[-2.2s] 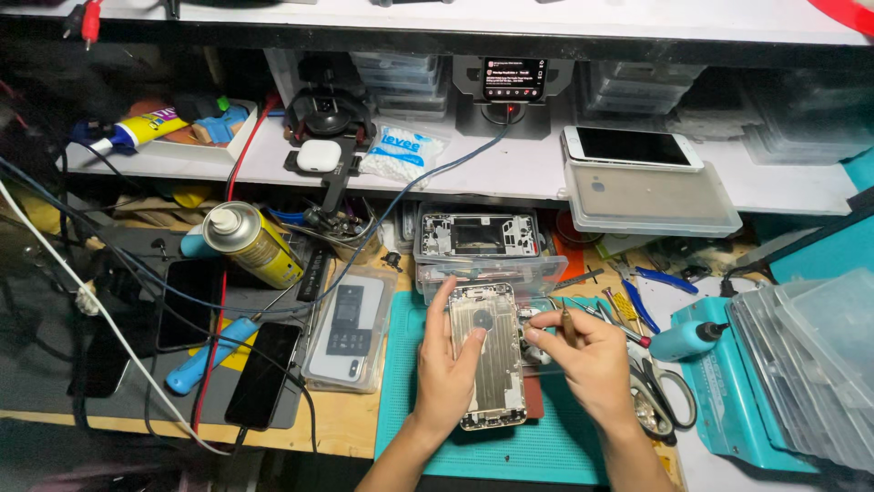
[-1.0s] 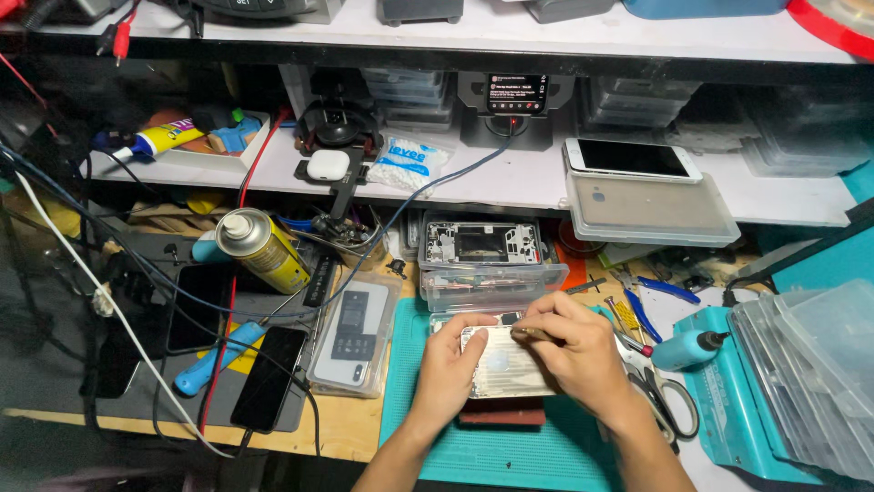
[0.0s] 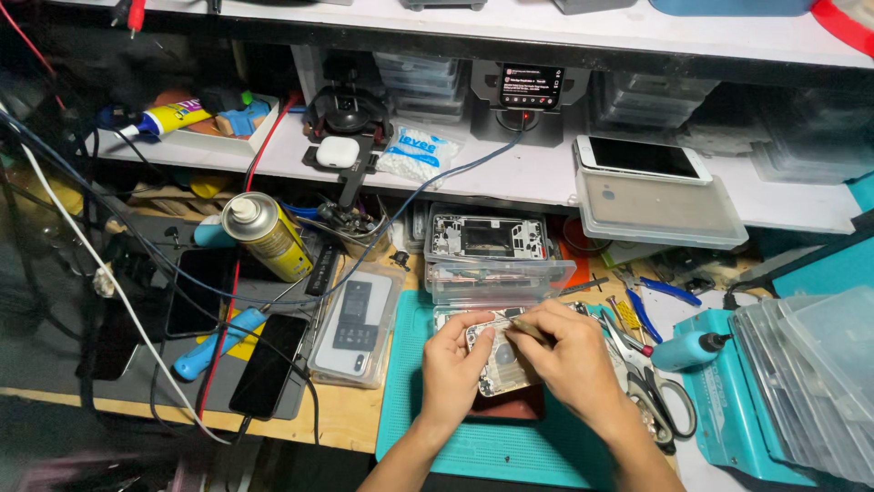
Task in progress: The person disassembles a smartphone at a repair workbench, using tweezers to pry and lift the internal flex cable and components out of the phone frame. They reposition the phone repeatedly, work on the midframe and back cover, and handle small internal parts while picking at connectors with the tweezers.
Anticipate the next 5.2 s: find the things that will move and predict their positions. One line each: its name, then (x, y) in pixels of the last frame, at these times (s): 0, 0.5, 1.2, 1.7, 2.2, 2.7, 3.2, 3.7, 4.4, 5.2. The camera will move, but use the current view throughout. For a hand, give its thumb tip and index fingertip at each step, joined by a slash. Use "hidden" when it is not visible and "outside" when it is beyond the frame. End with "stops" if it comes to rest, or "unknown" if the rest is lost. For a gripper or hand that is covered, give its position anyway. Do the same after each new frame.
gold phone back housing: (508, 358) (504, 364) (505, 369) (510, 365) (509, 366) (497, 365) (434, 353) (403, 351) (397, 351) (411, 359)
metal tweezers: (526, 328) (515, 328) (517, 330) (530, 313) (527, 315) (524, 318) (560, 320) (532, 328) (524, 324) (486, 330)
left hand: (491, 333)/(494, 319) (498, 339)/(498, 324) (493, 341)/(498, 334) (496, 344)/(491, 309) (500, 354)/(500, 329) (487, 352)/(488, 325) (421, 338)/(421, 312) (391, 336)/(389, 310) (384, 339)/(381, 312) (400, 343)/(399, 318)
right hand: (517, 335)/(517, 322) (509, 334)/(511, 325) (508, 336)/(511, 322) (521, 316)/(521, 305) (517, 319)/(520, 299) (509, 319)/(514, 301) (546, 322)/(549, 313) (529, 336)/(527, 325) (516, 337)/(514, 326) (486, 335)/(491, 330)

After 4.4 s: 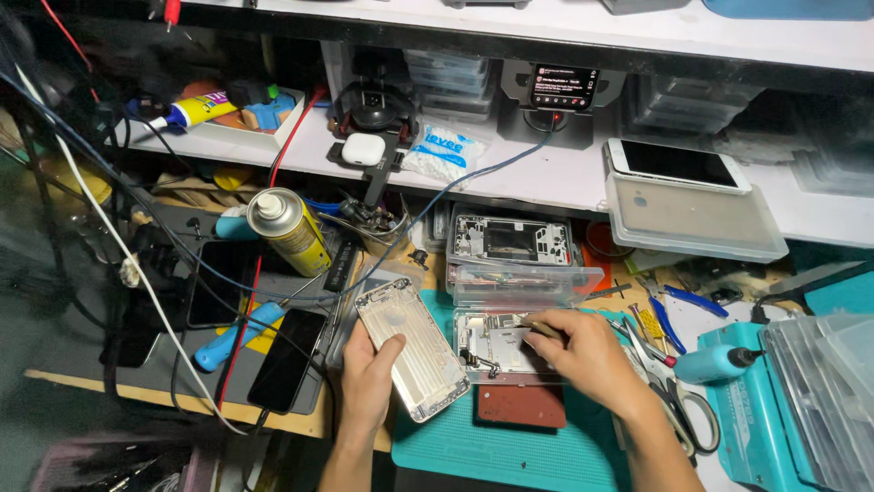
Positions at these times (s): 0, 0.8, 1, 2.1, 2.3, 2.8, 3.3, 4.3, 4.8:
gold phone back housing: (412, 350) (427, 358) (436, 362) (412, 350) (411, 351) (414, 354) (417, 354) (460, 366) (484, 357)
metal tweezers: (542, 328) (502, 331) (506, 323) (573, 322) (550, 329) (545, 328) (562, 327) (527, 319) (567, 328)
left hand: (400, 337)/(397, 310) (416, 342)/(416, 316) (426, 347)/(426, 320) (399, 337)/(399, 311) (396, 338)/(396, 312) (401, 340)/(400, 314) (405, 340)/(406, 316) (449, 352)/(454, 330) (472, 339)/(466, 310)
right hand: (534, 341)/(532, 329) (503, 337)/(507, 332) (502, 329)/(509, 324) (555, 325)/(561, 315) (533, 336)/(539, 326) (529, 330)/(532, 322) (548, 340)/(550, 320) (513, 327)/(524, 325) (542, 334)/(539, 326)

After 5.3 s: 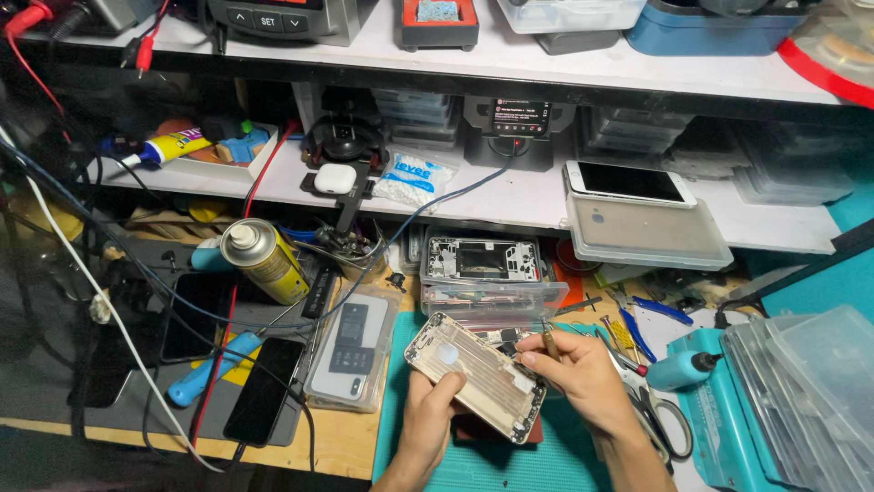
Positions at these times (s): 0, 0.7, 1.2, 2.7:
gold phone back housing: (475, 377) (482, 376) (486, 382) (499, 421)
metal tweezers: (550, 343) (528, 356) (520, 355) (513, 359)
left hand: (458, 376)/(456, 347) (474, 380)/(481, 370) (482, 387)/(475, 365) (494, 385)/(485, 387)
right hand: (526, 357)/(520, 349) (510, 359)/(514, 349) (503, 356)/(510, 346) (501, 377)/(510, 364)

